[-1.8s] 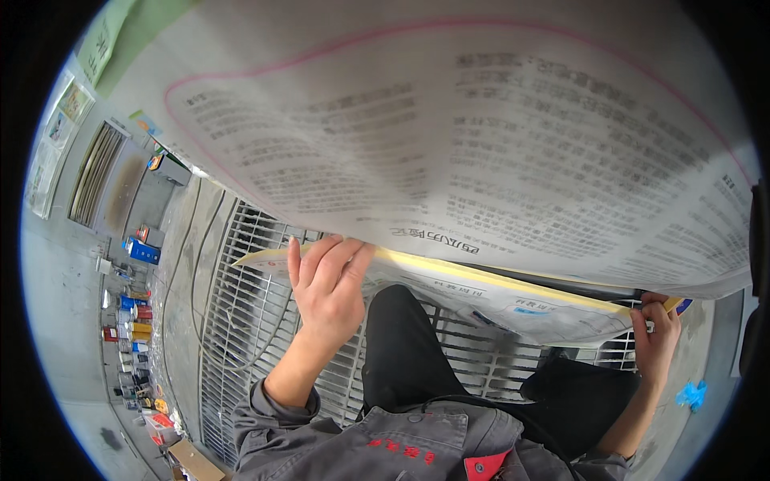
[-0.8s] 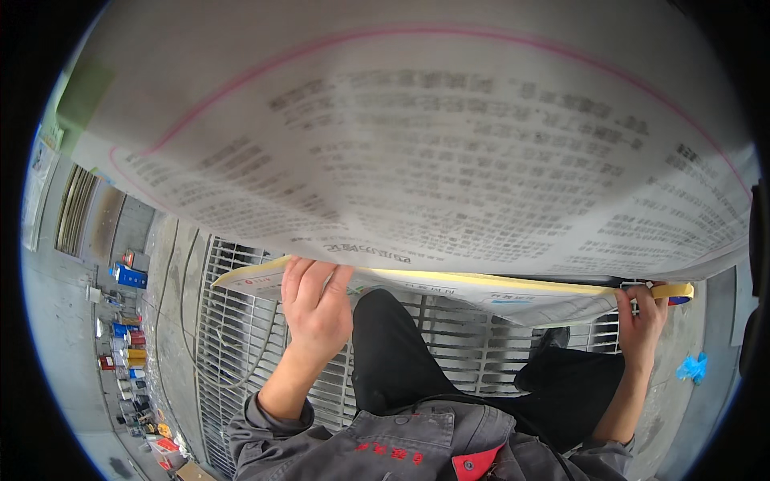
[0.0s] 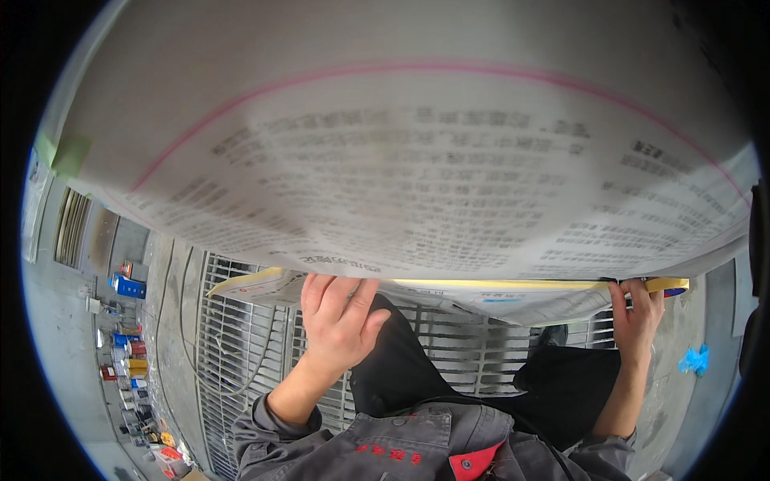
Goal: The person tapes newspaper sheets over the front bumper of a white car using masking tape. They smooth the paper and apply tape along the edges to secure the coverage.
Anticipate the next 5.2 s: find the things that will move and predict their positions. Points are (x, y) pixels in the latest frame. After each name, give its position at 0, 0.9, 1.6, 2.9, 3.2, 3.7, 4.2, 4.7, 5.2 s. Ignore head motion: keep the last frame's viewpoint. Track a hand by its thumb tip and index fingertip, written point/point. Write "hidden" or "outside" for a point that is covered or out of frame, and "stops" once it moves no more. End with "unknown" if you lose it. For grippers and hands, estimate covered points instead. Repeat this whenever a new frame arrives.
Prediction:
newspaper sheet with yellow taped edge: (455, 297) (457, 298) (466, 300) (478, 291) (459, 288) (462, 311) (468, 313) (471, 307) (469, 301)
yellow masking tape roll: (669, 286) (666, 284) (663, 283) (684, 290) (646, 286) (669, 318) (680, 313) (673, 284) (674, 282)
left hand: (391, 308)/(374, 275) (420, 315)/(407, 279) (449, 321)/(438, 278) (383, 298)/(386, 271) (379, 298)/(386, 273) (389, 300)/(387, 273) (391, 300)/(386, 273) (398, 302)/(391, 274) (419, 308)/(402, 276)
right hand: (615, 287)/(625, 289) (613, 286)/(625, 288) (612, 283)/(623, 284) (628, 313)/(638, 296) (623, 312)/(621, 308) (661, 339)/(648, 337) (669, 326)/(659, 328) (653, 284)/(645, 290) (651, 284)/(644, 288)

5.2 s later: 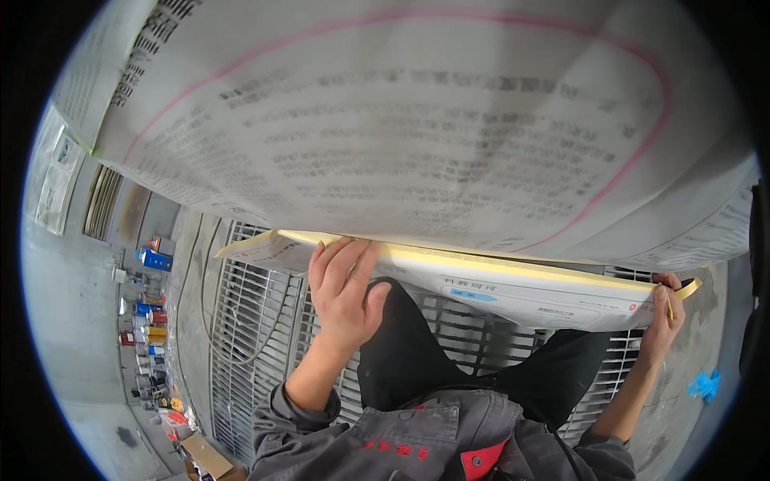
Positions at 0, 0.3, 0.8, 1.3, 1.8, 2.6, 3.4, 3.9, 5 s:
newspaper sheet with yellow taped edge: (445, 281) (445, 279) (448, 282) (449, 283) (450, 285) (465, 288) (481, 291) (494, 295) (520, 303)
left hand: (390, 281)/(374, 247) (401, 284)/(385, 248) (413, 286)/(397, 250) (430, 292)/(410, 253) (438, 292)/(426, 256) (458, 299)/(446, 259) (474, 310)/(475, 272) (486, 315)/(486, 279) (510, 326)/(515, 286)
right hand: (659, 289)/(653, 293) (657, 289)/(650, 294) (656, 288)/(651, 294) (655, 287)/(649, 293) (651, 288)/(646, 294) (650, 284)/(646, 287) (649, 280)/(646, 281) stops

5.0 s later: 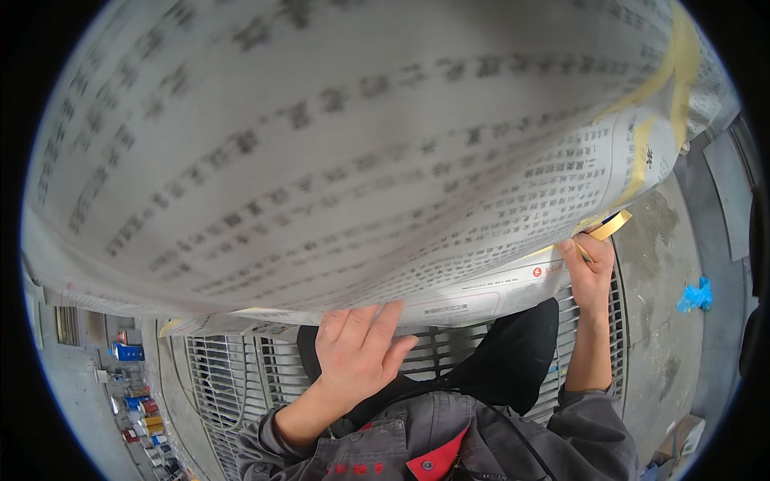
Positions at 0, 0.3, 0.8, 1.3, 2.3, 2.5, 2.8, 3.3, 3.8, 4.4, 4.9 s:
newspaper sheet with yellow taped edge: (411, 313) (420, 312) (436, 307) (443, 305) (473, 296) (480, 295) (489, 292) (380, 309) (365, 321) (298, 337) (223, 329)
yellow masking tape roll: (609, 225) (609, 225) (610, 226) (608, 226) (607, 226) (607, 226) (606, 227) (605, 229) (609, 224) (519, 374) (235, 332)
left hand: (407, 337)/(393, 300) (418, 338)/(403, 299) (436, 344)/(409, 297) (446, 343)/(421, 297) (472, 338)/(455, 292) (475, 335)/(461, 290) (483, 333)/(475, 286) (483, 325)/(484, 280) (469, 320)/(471, 281) (295, 323)/(275, 299) (179, 336)/(165, 312)
right hand: (557, 244)/(556, 243) (556, 243)/(556, 241) (557, 249)/(555, 247) (553, 244)/(554, 242) (550, 243)/(553, 242) (550, 242)/(554, 242) (551, 242)/(554, 241) (552, 241)/(555, 239) (561, 247)/(568, 241) (477, 345)/(463, 331) (240, 323)/(209, 306)

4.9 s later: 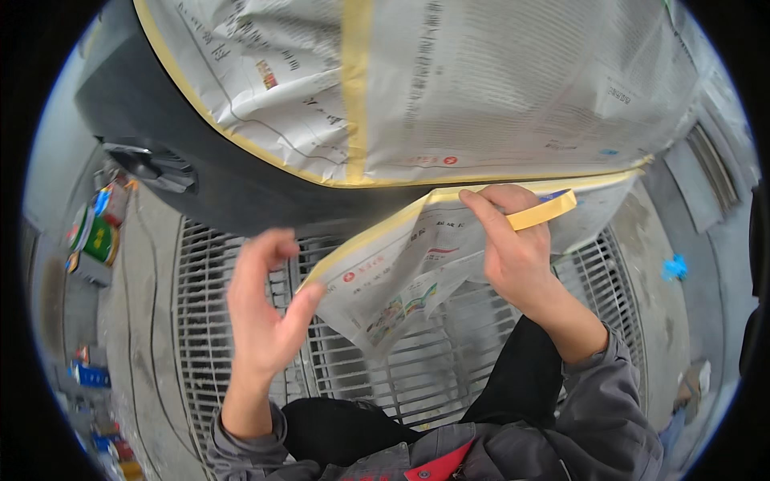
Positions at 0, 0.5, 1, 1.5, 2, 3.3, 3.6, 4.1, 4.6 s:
newspaper sheet with yellow taped edge: (451, 247) (419, 257) (391, 258) (406, 266) (417, 271) (431, 278) (432, 278) (427, 279) (426, 282)
yellow masking tape roll: (541, 209) (539, 212) (536, 215) (536, 216) (527, 213) (524, 201) (532, 200) (526, 200) (522, 196)
left hand: (324, 285)/(297, 239) (389, 304)/(379, 300) (343, 246)/(355, 260) (365, 257)/(375, 274) (393, 262)/(399, 275) (426, 254)/(426, 271) (428, 252)/(428, 269) (423, 242)/(429, 250) (425, 242)/(428, 251)
right hand: (493, 226)/(471, 195) (493, 223)/(465, 197) (493, 220)/(468, 197) (497, 221)/(471, 197) (484, 223)/(471, 196) (492, 223)/(460, 197) (509, 219)/(461, 202) (509, 222)/(457, 204) (509, 223)/(453, 205)

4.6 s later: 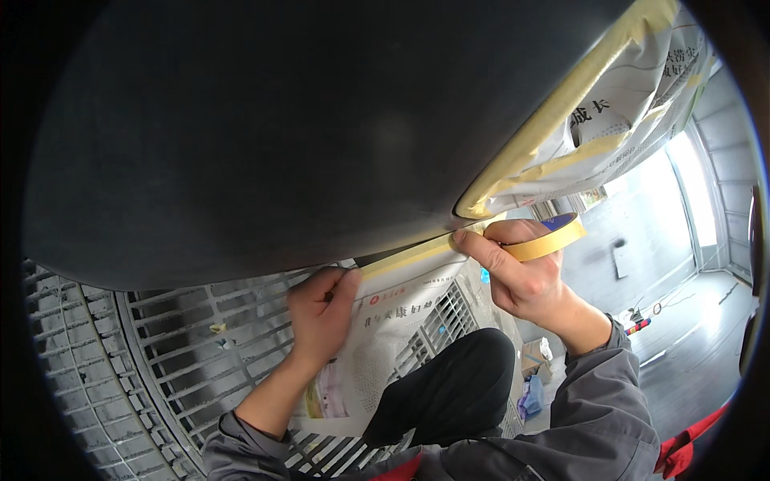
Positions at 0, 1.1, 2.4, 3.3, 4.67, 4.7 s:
yellow masking tape roll: (546, 237) (532, 232) (505, 237) (492, 261) (483, 257) (483, 257)
left hand: (352, 274)/(349, 285) (354, 272)/(352, 282) (357, 262)/(357, 267) (347, 256)/(344, 242) (395, 250)/(389, 242) (395, 249)/(389, 240)
right hand: (500, 255)/(459, 236) (485, 269)/(444, 239) (470, 283)/(422, 246) (434, 311)/(424, 278) (435, 299)/(422, 278) (435, 299)/(423, 278)

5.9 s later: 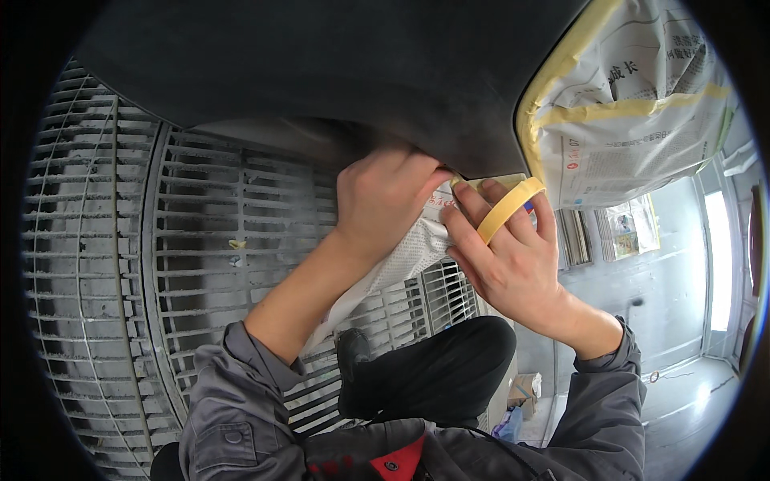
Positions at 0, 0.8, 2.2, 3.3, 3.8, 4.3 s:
newspaper sheet with yellow taped edge: (419, 247) (344, 259) (335, 246) (405, 245) (457, 223) (435, 230)
yellow masking tape roll: (510, 209) (509, 208) (524, 215) (509, 210) (549, 258) (514, 215)
left hand: (446, 178)/(440, 165) (451, 243)/(461, 196) (450, 232)/(463, 180) (410, 228)/(411, 171) (403, 261)/(429, 202) (361, 241)/(378, 197)
right hand: (467, 243)/(459, 213) (466, 241)/(458, 202) (481, 253)/(465, 206) (462, 248)/(461, 218) (495, 276)/(490, 259) (475, 236)/(458, 203)

